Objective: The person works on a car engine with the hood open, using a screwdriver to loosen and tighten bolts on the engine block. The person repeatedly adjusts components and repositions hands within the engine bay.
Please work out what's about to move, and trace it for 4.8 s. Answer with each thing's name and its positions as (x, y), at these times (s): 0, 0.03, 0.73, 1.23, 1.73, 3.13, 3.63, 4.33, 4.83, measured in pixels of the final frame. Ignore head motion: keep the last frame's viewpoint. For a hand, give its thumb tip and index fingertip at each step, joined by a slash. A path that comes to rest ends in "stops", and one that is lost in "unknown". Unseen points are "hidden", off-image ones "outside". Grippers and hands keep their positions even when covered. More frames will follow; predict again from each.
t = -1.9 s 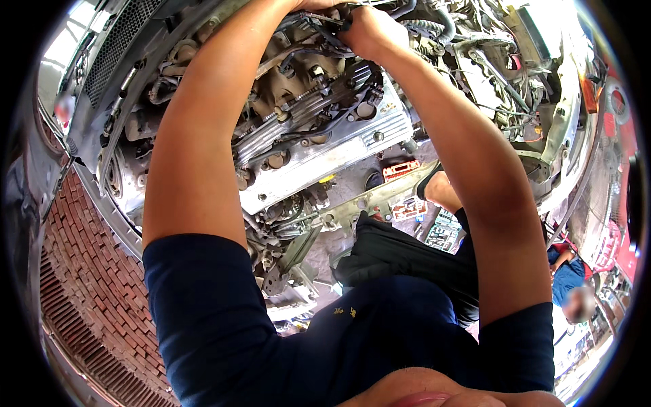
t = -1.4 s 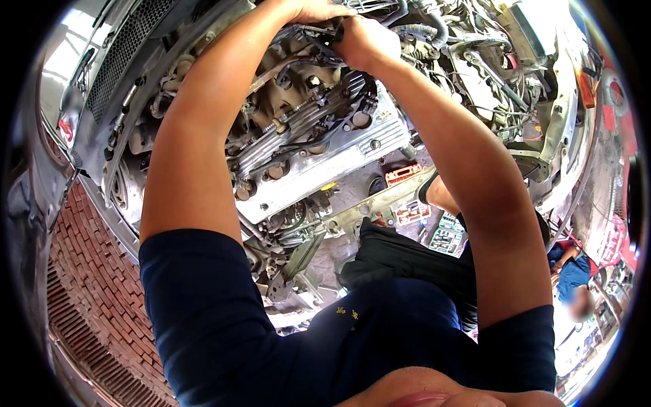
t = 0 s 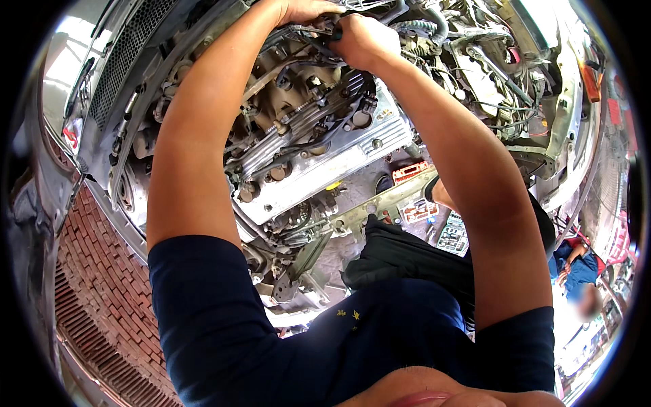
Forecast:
screwdriver with teal and black handle: (332, 33) (332, 32) (332, 33) (333, 31) (334, 32) (500, 61) (500, 70) (510, 77) (523, 84)
left hand: (343, 13)/(337, 24) (344, 13)/(338, 25) (337, 9)/(329, 25) (313, 16)/(312, 22) (315, 33)/(323, 24) (313, 50)/(293, 35) (310, 48)/(294, 35) stops
right hand: (330, 47)/(344, 34) (330, 47)/(344, 34) (330, 46)/(345, 35) (338, 40)/(347, 36) (329, 44)/(344, 32) (501, 73)/(500, 57) (503, 84)/(502, 66) (513, 96)/(518, 75) (529, 101)/(529, 77)

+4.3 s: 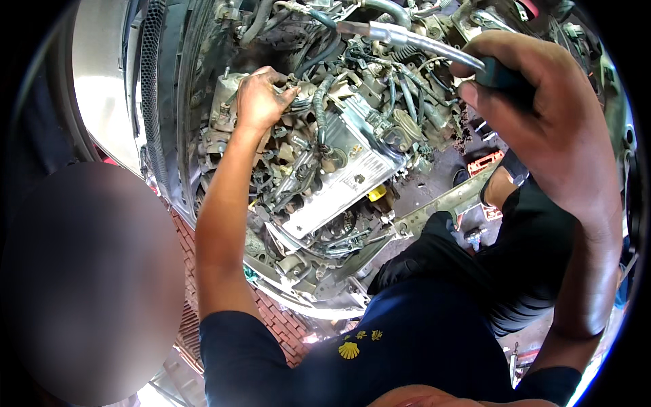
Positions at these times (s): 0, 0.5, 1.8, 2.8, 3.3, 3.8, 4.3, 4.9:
screwdriver with teal and black handle: (470, 62) (499, 65) (434, 87) (318, 102) (318, 108) (310, 106) stops
left hand: (297, 91)/(285, 83) (293, 93)/(283, 80) (298, 90)/(283, 77) (303, 78)/(290, 71) (302, 80)/(291, 71) stops
right hand: (485, 94)/(485, 51) (518, 94)/(508, 46) (474, 109)/(448, 74) (323, 118)/(341, 101) (326, 131)/(339, 113) (327, 129)/(329, 107) (321, 124)/(328, 105) (323, 121)/(337, 102)

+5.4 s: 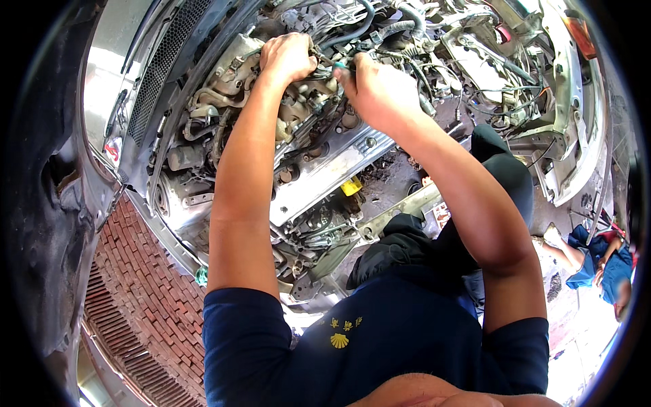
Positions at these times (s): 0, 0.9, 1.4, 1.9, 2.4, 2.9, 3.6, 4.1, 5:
right hand: (342, 78)/(362, 70) (340, 78)/(351, 75) (346, 77)/(360, 71) (348, 55)/(348, 73) (339, 70)/(350, 63) (347, 56)/(344, 67) (339, 70)/(346, 46) (335, 79)/(344, 63) (331, 69)/(351, 80)

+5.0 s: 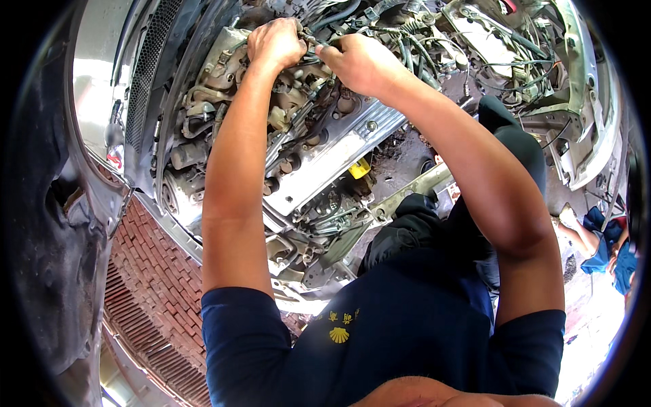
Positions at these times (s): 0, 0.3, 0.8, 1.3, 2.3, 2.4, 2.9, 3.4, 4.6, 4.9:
right hand: (319, 53)/(344, 62) (343, 61)/(345, 48) (342, 67)/(344, 52) (332, 57)/(347, 55) (328, 49)/(340, 49) (332, 46)/(341, 49) (335, 62)/(349, 51) (338, 60)/(348, 60) (339, 47)/(339, 39) (330, 47)/(340, 52)

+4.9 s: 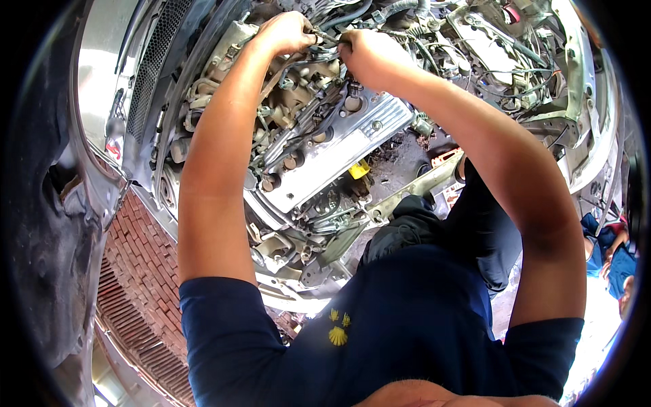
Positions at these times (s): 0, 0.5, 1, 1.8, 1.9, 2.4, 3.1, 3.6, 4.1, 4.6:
right hand: (341, 46)/(350, 51) (364, 51)/(361, 40) (356, 49)/(361, 38) (348, 50)/(352, 49) (342, 47)/(350, 53) (347, 54)/(344, 41) (364, 50)/(361, 36) (350, 48)/(350, 33) (348, 54)/(361, 40) (362, 41)/(355, 30)

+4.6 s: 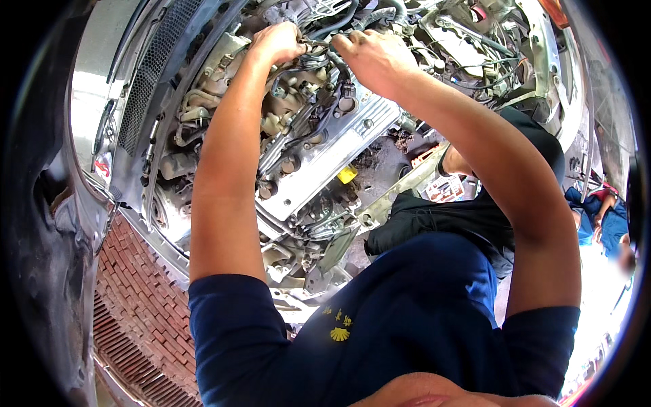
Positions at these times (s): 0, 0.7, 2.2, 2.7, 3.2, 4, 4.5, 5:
screwdriver with teal and black handle: (329, 45) (329, 47) (320, 48) (324, 54) (323, 53) stops
left hand: (307, 51)/(295, 44) (311, 49)/(300, 41) (307, 52)/(305, 47) (304, 49)/(300, 44) (308, 29)/(299, 35) (297, 28)/(289, 29) (301, 27)/(301, 28) (305, 24)/(300, 30)
right hand: (351, 49)/(343, 39) (328, 51)/(332, 52) (338, 61)/(331, 46) (336, 61)/(340, 51) (339, 66)/(341, 58) (339, 70)/(343, 60) (321, 50)/(327, 69) (334, 68)/(337, 60)

